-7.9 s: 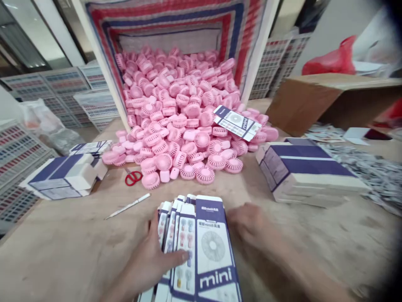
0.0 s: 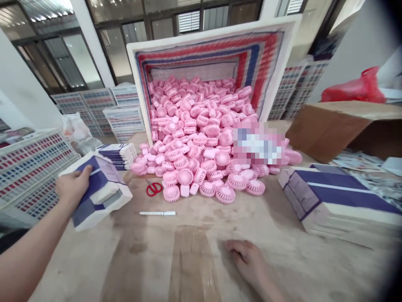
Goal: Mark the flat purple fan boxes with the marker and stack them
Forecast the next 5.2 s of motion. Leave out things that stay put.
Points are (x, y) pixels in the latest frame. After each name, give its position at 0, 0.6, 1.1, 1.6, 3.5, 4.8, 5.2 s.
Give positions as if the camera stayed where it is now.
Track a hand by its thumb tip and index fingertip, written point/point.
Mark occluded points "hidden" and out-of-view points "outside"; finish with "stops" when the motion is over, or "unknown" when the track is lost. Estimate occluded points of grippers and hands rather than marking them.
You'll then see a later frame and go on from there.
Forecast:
bundle of flat purple fan boxes: (97, 190) (186, 265) (181, 275) (177, 260) outside hidden (192, 291)
red-handled scissors: (153, 187) (153, 187) (155, 186) (141, 198) hidden (146, 187) (148, 192)
left hand: (92, 166)/(87, 178) (202, 299)/(194, 285) (159, 185)/(152, 191) (146, 201)/(143, 200) unknown

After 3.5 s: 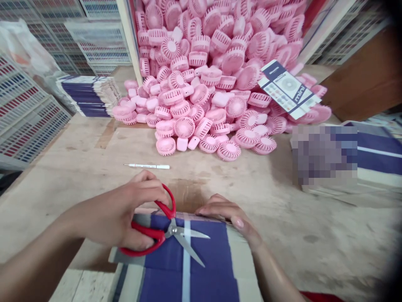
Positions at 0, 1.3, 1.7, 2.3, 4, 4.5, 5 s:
bundle of flat purple fan boxes: (185, 264) hidden (181, 246) (189, 262) hidden hidden hidden
small stack of flat purple fan boxes: hidden hidden hidden (189, 232) (62, 159) (53, 165) (67, 142)

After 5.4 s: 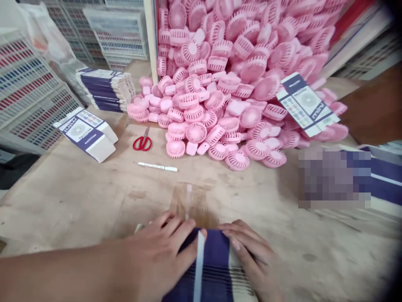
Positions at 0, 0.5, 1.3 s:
bundle of flat purple fan boxes: (198, 264) (200, 245) (98, 188)
white plastic strap: (199, 264) (199, 264) (180, 250)
left hand: outside/(206, 236) (193, 275)/(197, 222) (99, 207)/(87, 181)
right hand: (232, 238)/(221, 235) (246, 231)/(235, 223) (202, 277)/(198, 292)

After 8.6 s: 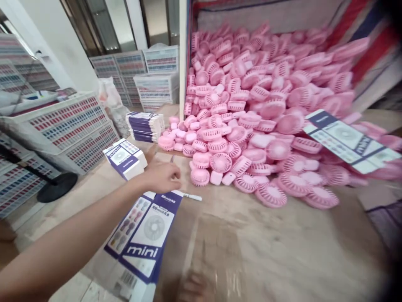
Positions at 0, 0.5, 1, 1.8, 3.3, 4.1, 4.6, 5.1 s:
white marker pen: (188, 195) (190, 160) (122, 192) (140, 200) (92, 279) (80, 273) (105, 245) (117, 247)
flat purple mini fan box: (143, 233) (143, 233) (143, 233) (143, 233) (143, 233) (143, 233) (167, 259) (176, 265)
left hand: (179, 186)/(178, 182) (173, 175)/(172, 176) (132, 189)/(134, 184) (156, 193)/(158, 190) (140, 241)/(139, 241) (135, 240)/(133, 243) (138, 276)/(146, 232) (148, 281)/(156, 235)

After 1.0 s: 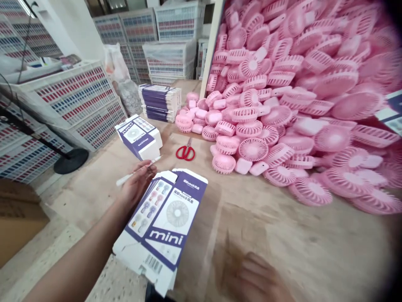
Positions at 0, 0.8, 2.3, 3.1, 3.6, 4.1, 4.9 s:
white marker pen: (137, 172) (162, 183) (114, 265) (100, 259) (124, 229) (138, 232) (111, 228)
flat purple mini fan box: (165, 221) (165, 221) (165, 221) (165, 221) (195, 251) (207, 258) (210, 259)
left hand: (148, 170)/(150, 164) (181, 177)/(182, 173) (163, 228)/(163, 228) (158, 226)/(156, 229) (166, 268)/(167, 217) (181, 278)/(179, 221) (177, 243)/(176, 227)
right hand: (241, 285)/(232, 293) (194, 241)/(184, 230) (201, 237)/(188, 229) (201, 237)/(189, 229) (208, 244)/(195, 234) (221, 250)/(202, 231) (208, 264)/(203, 228)

